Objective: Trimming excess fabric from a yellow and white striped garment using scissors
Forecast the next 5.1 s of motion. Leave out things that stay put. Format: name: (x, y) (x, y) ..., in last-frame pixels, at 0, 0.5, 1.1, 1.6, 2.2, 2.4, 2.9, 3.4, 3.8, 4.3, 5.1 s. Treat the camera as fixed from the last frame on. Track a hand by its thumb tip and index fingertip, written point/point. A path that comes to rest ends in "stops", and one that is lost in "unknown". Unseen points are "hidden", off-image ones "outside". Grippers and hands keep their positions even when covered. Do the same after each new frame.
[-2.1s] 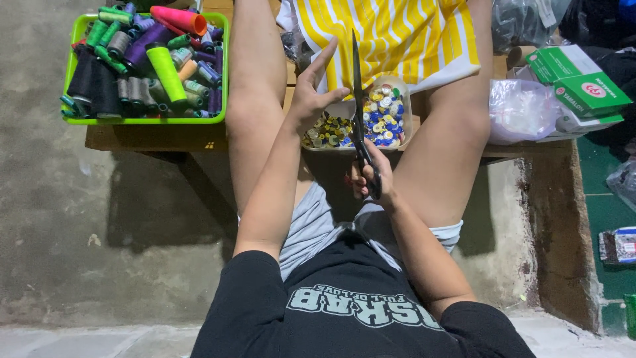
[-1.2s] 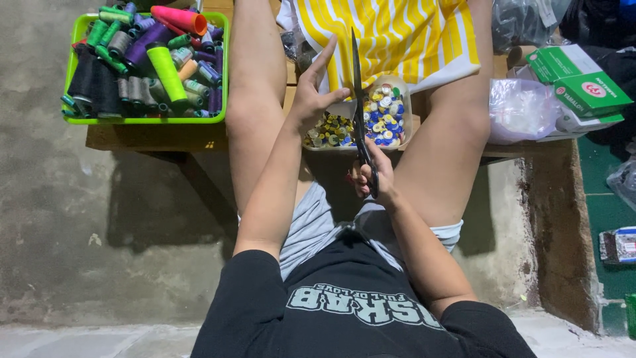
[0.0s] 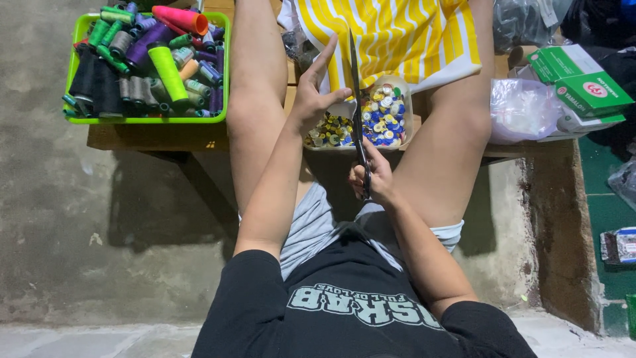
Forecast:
large black scissors: (358, 119) (349, 124) (365, 133) (401, 97) (402, 88) (407, 86) (401, 96) (382, 113) (357, 121) (353, 123) (364, 138)
yellow and white striped garment: (391, 40) (391, 39) (388, 40) (387, 41) (393, 49) (392, 49) (386, 46) (387, 46) (389, 38) (384, 27) (384, 31)
left hand: (351, 89)/(336, 38) (322, 62)/(318, 42) (309, 82)/(327, 69) (344, 92)/(357, 72) (372, 106)/(377, 83) (362, 108)/(368, 84) (351, 98)/(349, 59) (340, 111)/(356, 96) (331, 72)/(335, 53) (326, 62)/(325, 40) (332, 70)/(326, 35)
right hand: (355, 166)/(357, 134) (360, 169)/(350, 142) (403, 173)/(370, 145) (380, 132)/(392, 110) (370, 121)/(397, 99) (371, 121)/(404, 100) (369, 134)/(394, 107) (378, 152)/(377, 119) (368, 171)/(360, 132) (370, 169)/(363, 136) (386, 178)/(365, 150)

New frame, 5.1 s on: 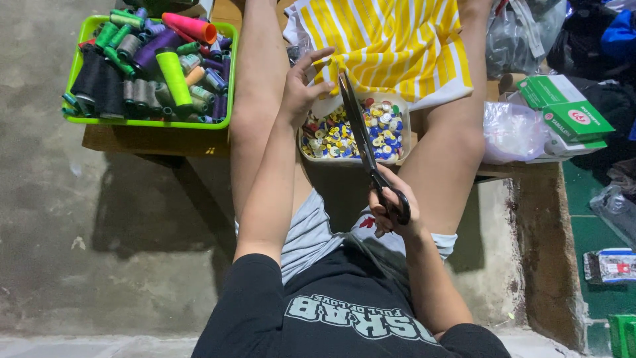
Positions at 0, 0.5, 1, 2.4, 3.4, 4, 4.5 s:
left hand: (337, 84)/(332, 51) (336, 86)/(340, 64) (345, 95)/(341, 60) (349, 103)/(342, 60) (350, 106)/(345, 62) (350, 107)/(345, 62) (345, 91)/(342, 64)
right hand: (386, 190)/(366, 162) (382, 190)/(364, 162) (382, 186)/(366, 159) (366, 184)/(365, 151) (360, 184)/(366, 153) stops

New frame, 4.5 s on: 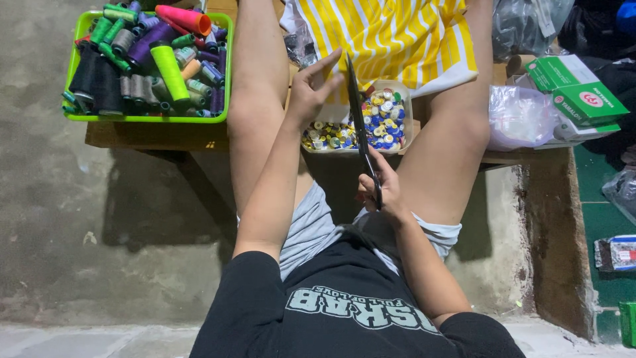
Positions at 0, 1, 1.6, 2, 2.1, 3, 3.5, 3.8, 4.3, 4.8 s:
large black scissors: (360, 131) (404, 53) (395, 61) (417, 65) (421, 65) (413, 136) (383, 154) (375, 142) stops
left hand: (343, 80)/(340, 52) (360, 100)/(372, 73) (369, 102)/(379, 77) (364, 100)/(375, 87) (352, 95)/(365, 85) (353, 67)/(352, 34) (365, 95)/(365, 50) (335, 84)/(333, 57) (354, 146)/(357, 165) (365, 193)/(372, 169)
right hand: (361, 178)/(365, 145) (369, 108)/(411, 71) (369, 104)/(402, 76) (382, 106)/(421, 72) (391, 111)/(424, 78) (438, 174)/(414, 167) (410, 200)/(381, 167) (392, 194)/(375, 159) (393, 181)/(377, 152) (396, 184)/(376, 153)

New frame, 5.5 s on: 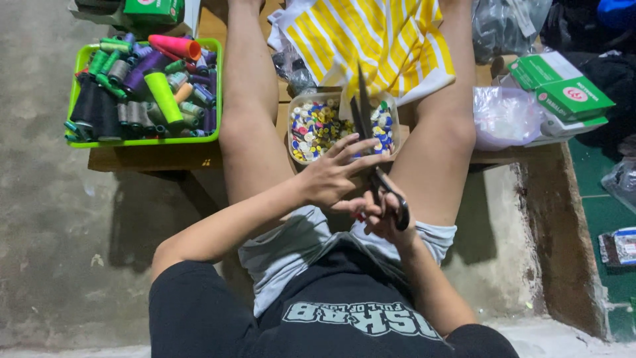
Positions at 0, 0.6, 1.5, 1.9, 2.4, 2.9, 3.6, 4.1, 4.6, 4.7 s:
large black scissors: (369, 147) (365, 148) (405, 182) (362, 137) (357, 110) (370, 110) (330, 113) (371, 114) (394, 89) (395, 84)
yellow and white striped garment: (370, 50) (370, 50) (367, 55) (366, 55) (365, 54) (359, 58) (359, 55) (361, 59) stops
left hand: (367, 198)/(352, 187) (306, 79)/(323, 110) (304, 86)/(314, 94) (332, 104)/(346, 119) (345, 106)/(355, 126) (338, 103)/(337, 125) (334, 96)/(338, 112) (318, 99)/(317, 101) (337, 104)/(337, 84) (346, 113)/(340, 78)
right hand: (386, 190)/(369, 162) (381, 199)/(364, 165) (392, 225)/(409, 184) (366, 190)/(371, 147) (346, 166)/(348, 184) (355, 180)/(348, 177) (339, 180)/(348, 157) (357, 166)/(370, 130) (366, 116)/(380, 118) (370, 107)/(382, 109)

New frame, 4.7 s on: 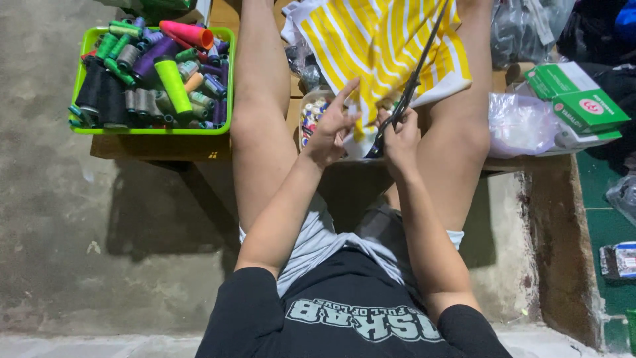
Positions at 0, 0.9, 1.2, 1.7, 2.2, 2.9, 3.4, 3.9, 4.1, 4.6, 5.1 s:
large black scissors: (410, 85) (442, 78) (419, 82) (407, 117) (390, 166) (373, 156) (363, 150) (363, 148) (363, 149) stops
yellow and white striped garment: (383, 58) (378, 67) (373, 59) (372, 62) (376, 59) (376, 62) (373, 67) stops
left hand: (360, 112)/(355, 76) (360, 129)/(373, 112) (342, 102)/(354, 89) (333, 107)/(356, 92) (350, 92)/(354, 62) (353, 104)/(350, 58) (350, 111)/(343, 62) (350, 114)/(343, 64) (350, 114)/(344, 65) (350, 116)/(345, 66) (343, 95)/(341, 67)
right hand: (383, 107)/(395, 110) (397, 113)/(427, 98) (381, 121)/(410, 100) (385, 154)/(407, 130) (407, 211)/(383, 185) (388, 209)/(368, 182) (368, 204)/(363, 171) (367, 203)/(363, 169) (364, 200)/(361, 170) stops

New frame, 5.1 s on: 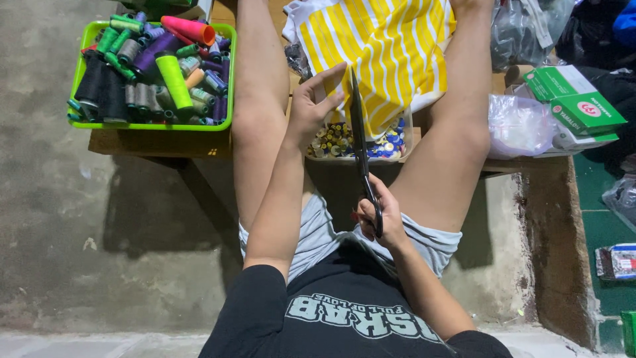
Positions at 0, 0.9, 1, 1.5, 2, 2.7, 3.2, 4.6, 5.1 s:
left hand: (345, 93)/(344, 66) (338, 107)/(344, 65) (331, 105)/(343, 66) (344, 99)/(343, 69) (349, 115)/(347, 69) stops

